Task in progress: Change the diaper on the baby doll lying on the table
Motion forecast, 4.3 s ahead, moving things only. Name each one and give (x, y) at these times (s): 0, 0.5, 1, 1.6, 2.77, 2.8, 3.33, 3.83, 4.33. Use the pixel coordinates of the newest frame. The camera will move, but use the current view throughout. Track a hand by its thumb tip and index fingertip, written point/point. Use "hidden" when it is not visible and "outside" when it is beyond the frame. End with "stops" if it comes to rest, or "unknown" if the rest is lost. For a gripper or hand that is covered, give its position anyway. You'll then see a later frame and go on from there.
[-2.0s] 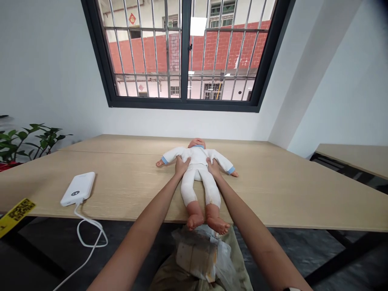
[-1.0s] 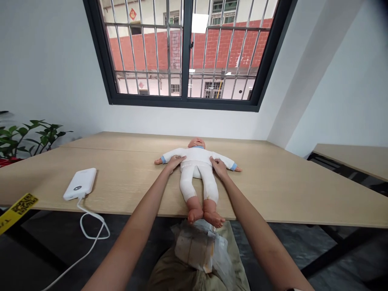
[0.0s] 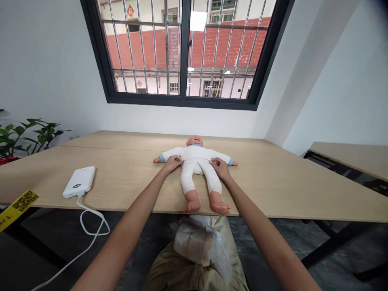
white disposable diaper: (198, 242) (198, 242) (198, 242) (198, 244) (206, 270) (205, 270) (206, 247) (205, 245) (208, 252)
left hand: (185, 162)/(181, 162) (179, 159)/(177, 160) (184, 161)/(180, 162) (180, 243)/(181, 248) (184, 259)/(190, 257) (183, 256)/(190, 255) (210, 259)/(206, 259) (206, 252)/(205, 250) (215, 286)/(215, 280)
right hand: (210, 163)/(211, 162) (217, 162)/(217, 164) (213, 162)/(212, 161) (238, 249)/(242, 266) outside/(215, 289) outside/(214, 283) (214, 261)/(221, 273) (216, 255)/(220, 261) (226, 236)/(232, 248)

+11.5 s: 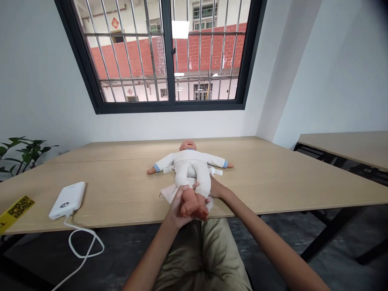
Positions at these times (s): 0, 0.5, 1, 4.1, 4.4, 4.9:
white disposable diaper: (182, 188) (184, 192) (184, 192) (188, 172) (189, 173) (193, 174)
left hand: (190, 186)/(200, 184) (192, 180)/(198, 186) (171, 177)/(174, 171) (185, 160)/(184, 159) (203, 186)/(209, 171) (203, 185)/(207, 171)
right hand: (195, 185)/(194, 177) (207, 179)/(207, 187) (218, 176)/(214, 178) (196, 160)/(201, 167) (204, 157)/(206, 166) (215, 173)/(220, 177)

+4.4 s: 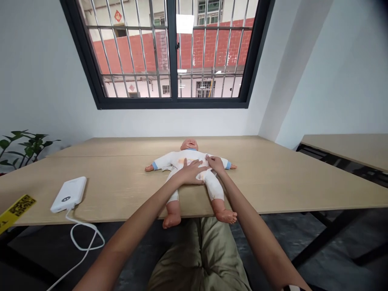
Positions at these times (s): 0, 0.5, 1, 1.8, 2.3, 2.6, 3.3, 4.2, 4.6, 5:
left hand: (205, 183)/(211, 169) (204, 183)/(209, 169) (204, 182)/(210, 168) (204, 183)/(209, 172) (205, 182)/(205, 163) (204, 180)/(201, 163) (206, 183)/(200, 166) (166, 171)/(168, 166) (168, 166)/(164, 167) (168, 171)/(172, 170)
right hand: (206, 155)/(208, 163) (217, 171)/(222, 175) (198, 153)/(202, 161) (198, 164)/(198, 157) (205, 153)/(204, 153) (205, 154)/(205, 154) (205, 154)/(204, 158) (207, 156)/(207, 157) (207, 156)/(208, 155) (208, 158)/(207, 160)

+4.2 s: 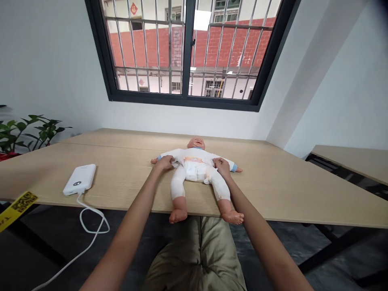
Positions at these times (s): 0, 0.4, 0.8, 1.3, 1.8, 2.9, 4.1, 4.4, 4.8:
left hand: (172, 168)/(174, 162) (175, 163)/(170, 164) (174, 168)/(177, 168) (174, 166)/(176, 164) (175, 160)/(178, 153) (185, 162)/(186, 154) (191, 159)/(189, 155) (190, 161)/(187, 159) (192, 162)/(188, 158)
right hand: (214, 156)/(213, 158) (214, 157)/(214, 156) (215, 159)/(213, 161) (216, 161)/(213, 163) (208, 153)/(205, 153) (182, 164)/(183, 161) (194, 157)/(193, 152) (192, 161)/(191, 154) (197, 156)/(195, 150)

